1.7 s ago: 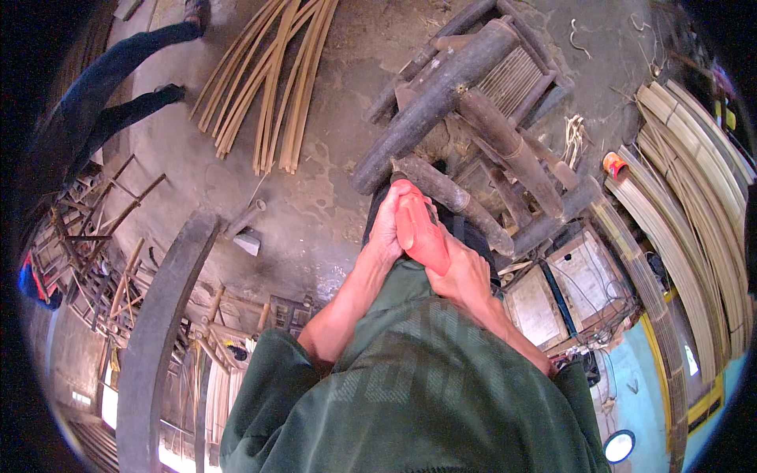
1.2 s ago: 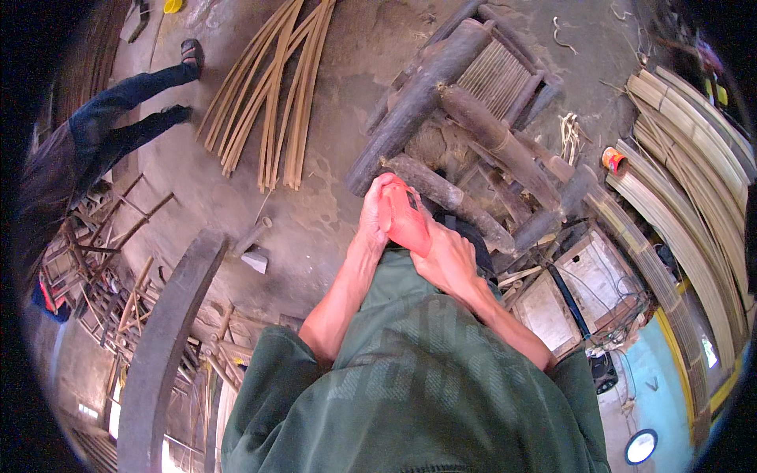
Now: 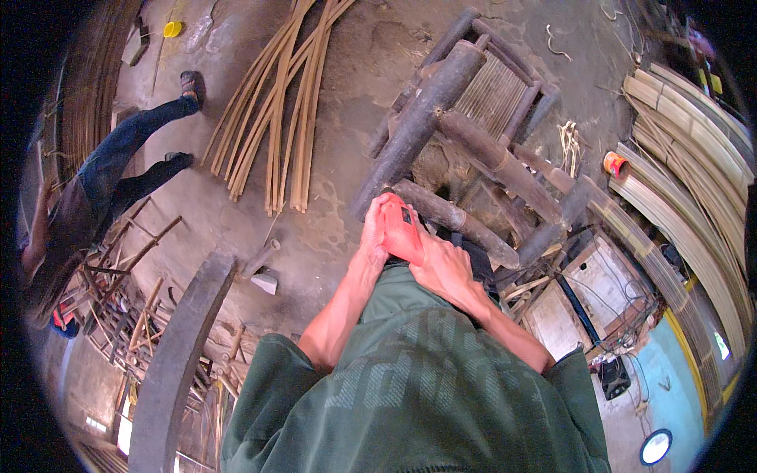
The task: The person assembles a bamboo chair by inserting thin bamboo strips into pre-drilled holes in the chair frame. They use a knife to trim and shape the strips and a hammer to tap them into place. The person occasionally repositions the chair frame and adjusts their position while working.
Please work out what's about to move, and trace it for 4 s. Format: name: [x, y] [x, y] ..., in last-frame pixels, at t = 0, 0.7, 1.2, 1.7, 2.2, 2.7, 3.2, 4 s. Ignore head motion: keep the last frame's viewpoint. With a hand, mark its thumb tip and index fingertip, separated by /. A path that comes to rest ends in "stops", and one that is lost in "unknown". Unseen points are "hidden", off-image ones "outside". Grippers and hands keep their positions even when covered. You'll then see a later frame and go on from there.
red electric drill: [400, 229] [404, 248] [440, 267] [460, 337] [445, 378] [471, 368] [506, 352] [498, 313]
left hand: [386, 195]/[398, 199] [384, 204]/[400, 212] [421, 200]/[433, 212] [472, 284]/[468, 290] [464, 351]/[457, 347] [486, 340]/[477, 338] [502, 295]/[505, 279] [513, 246]/[513, 227]
right hand: [418, 262]/[419, 212] [421, 288]/[427, 228] [428, 299]/[452, 247] [423, 337]/[455, 312] [418, 367]/[429, 359] [439, 368]/[447, 350] [481, 353]/[492, 347] [479, 318]/[495, 310]

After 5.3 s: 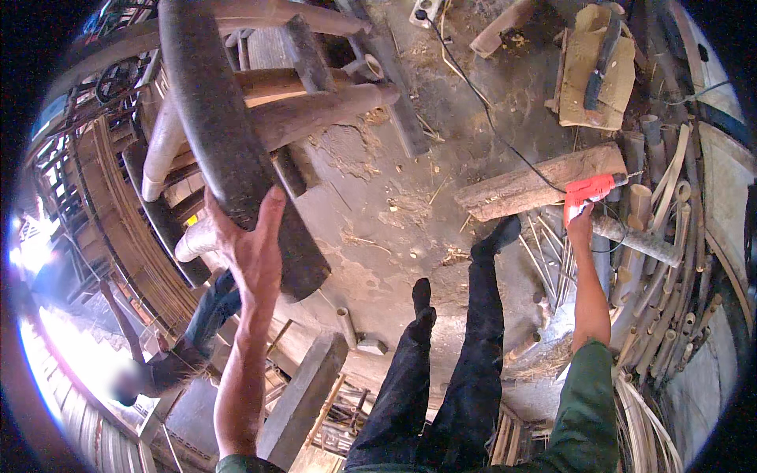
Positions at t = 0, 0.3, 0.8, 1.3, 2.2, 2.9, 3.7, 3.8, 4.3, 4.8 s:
machete with dark handle: [603, 59] [603, 59] [603, 59] [603, 59] [603, 59] [603, 59] [579, 103] [595, 143] [518, 335] [518, 350]
left hand: [275, 194]/[220, 177] [295, 192]/[228, 174] [303, 175]/[239, 166] [262, 198]/[252, 161] [322, 317]/[323, 305] [436, 312]/[440, 291] [457, 276]/[458, 278] [449, 276]/[448, 278] [490, 261]/[493, 255] [534, 254]/[536, 250]
right hand: [574, 216]/[589, 200] [520, 214]/[526, 207] [389, 201]/[372, 199] [371, 284]/[379, 282] [464, 355]/[461, 355] [508, 277]/[506, 280] [555, 110]/[573, 120] [535, 175]/[552, 181] [482, 324]/[478, 326] [504, 349]/[498, 348]

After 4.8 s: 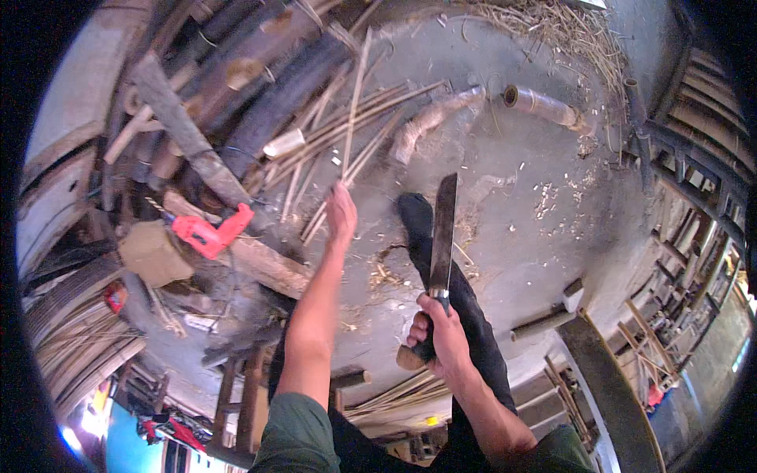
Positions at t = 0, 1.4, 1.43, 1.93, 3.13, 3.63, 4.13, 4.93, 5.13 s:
machete with dark handle: [441, 254] outside outside outside outside outside outside outside outside
thin bamboo stick: [355, 106] outside outside outside outside outside outside outside outside
left hand: [346, 190]/[342, 189] outside outside outside outside outside outside outside outside
right hand: [424, 297]/[425, 305] outside outside outside outside outside outside outside outside

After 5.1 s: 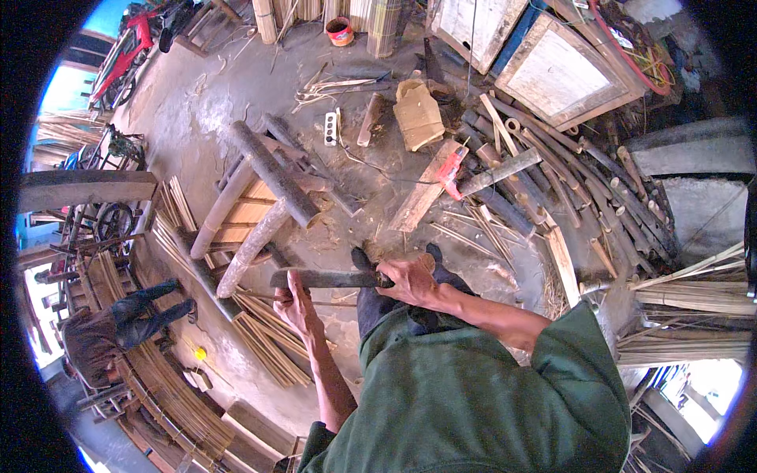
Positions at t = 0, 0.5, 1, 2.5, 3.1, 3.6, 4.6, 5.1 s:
machete with dark handle: [331, 279] [344, 289] [306, 321] [301, 86] [300, 95] [305, 102] [312, 103] [303, 111]
thin bamboo stick: [290, 299] [311, 317] [285, 339] [275, 96] [288, 106] [287, 112] [295, 107] [289, 111]
short knife with thick black handle: hidden hidden hidden hidden hidden [394, 49] [419, 65] [423, 73]
left hand: [289, 274]/[291, 283] [303, 294]/[312, 303] [285, 330]/[294, 332] [280, 87]/[281, 94] [292, 90]/[289, 96] [296, 93]/[290, 100] [302, 90]/[295, 97] [293, 106]/[290, 114]
right hand: [379, 291]/[382, 274] [398, 284]/[397, 259] [473, 248]/[476, 248] [413, 133]/[415, 132] [389, 124]/[386, 113] [371, 103]/[367, 94] [416, 73]/[418, 71] [423, 70]/[423, 68]

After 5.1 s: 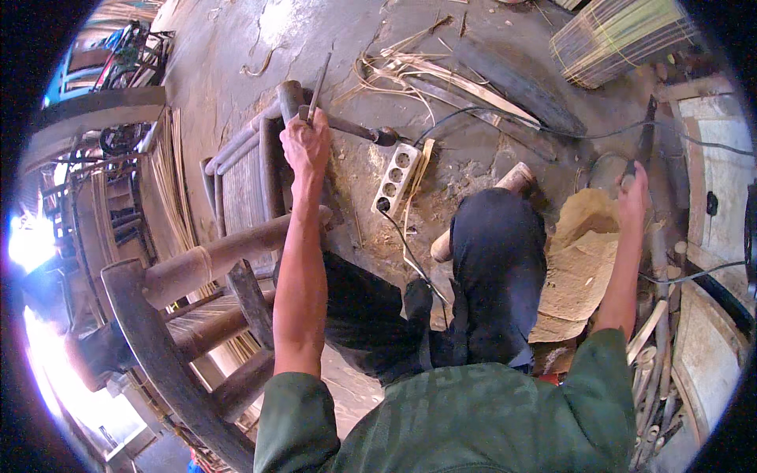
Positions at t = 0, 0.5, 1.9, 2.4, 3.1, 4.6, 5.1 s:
machete with dark handle: [345, 125] [356, 121] [363, 114] [347, 109] [344, 111] [353, 138] [357, 135]
thin bamboo stick: [310, 118] [313, 102] [326, 84] [289, 71] [282, 80] [326, 138] [333, 127]
short knife with thick black handle: [630, 175] [645, 192] [613, 162] [613, 162] [613, 162] hidden hidden
long flat gray bar: hidden hidden hidden hidden hidden [401, 100] [426, 188]
left hand: [323, 109]/[313, 123] [324, 99]/[314, 114] [319, 85]/[319, 86] [307, 79]/[298, 86] [298, 86]/[292, 98] [326, 126]/[327, 145] [331, 121]/[331, 139]
right hand: [636, 172]/[636, 163] [641, 217]/[636, 205] [590, 260]/[602, 248] [587, 272]/[605, 264] [644, 329]/[640, 333] [418, 196]/[423, 182] [422, 216]/[427, 206]

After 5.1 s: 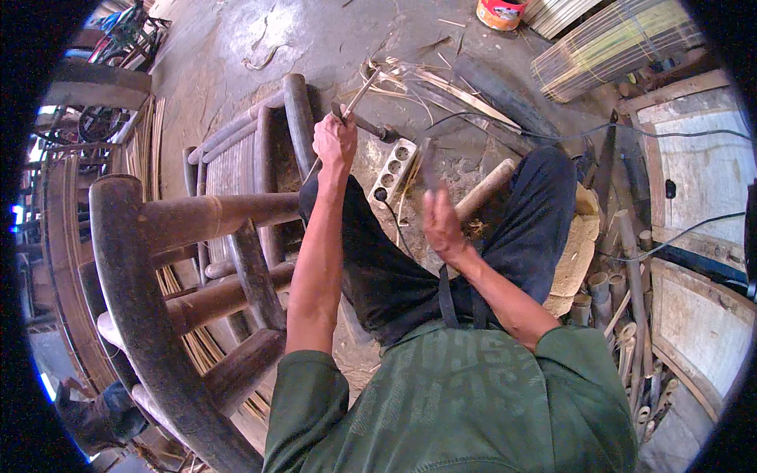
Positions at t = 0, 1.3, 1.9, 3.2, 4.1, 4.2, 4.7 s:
machete with dark handle: [367, 125] [358, 133] [356, 135] [358, 95] [446, 101] [471, 104] [616, 227]
thin bamboo stick: [345, 116] [342, 124] [341, 127] [314, 72] [288, 272] [298, 246] [103, 333]
long flat gray bar: [431, 171] [409, 109] [397, 115] hidden hidden hidden hidden
left hand: [346, 108]/[340, 128] [347, 118]/[338, 137] [342, 122]/[335, 141] [319, 75]/[311, 110] [296, 202]/[298, 188] [301, 192]/[301, 177] [83, 278]/[89, 228]
right hand: [427, 196]/[430, 188] [415, 206]/[422, 195] [409, 211]/[412, 200] [446, 149]/[474, 104] [464, 103]/[471, 112] [482, 106]/[489, 107] [645, 284]/[631, 211]

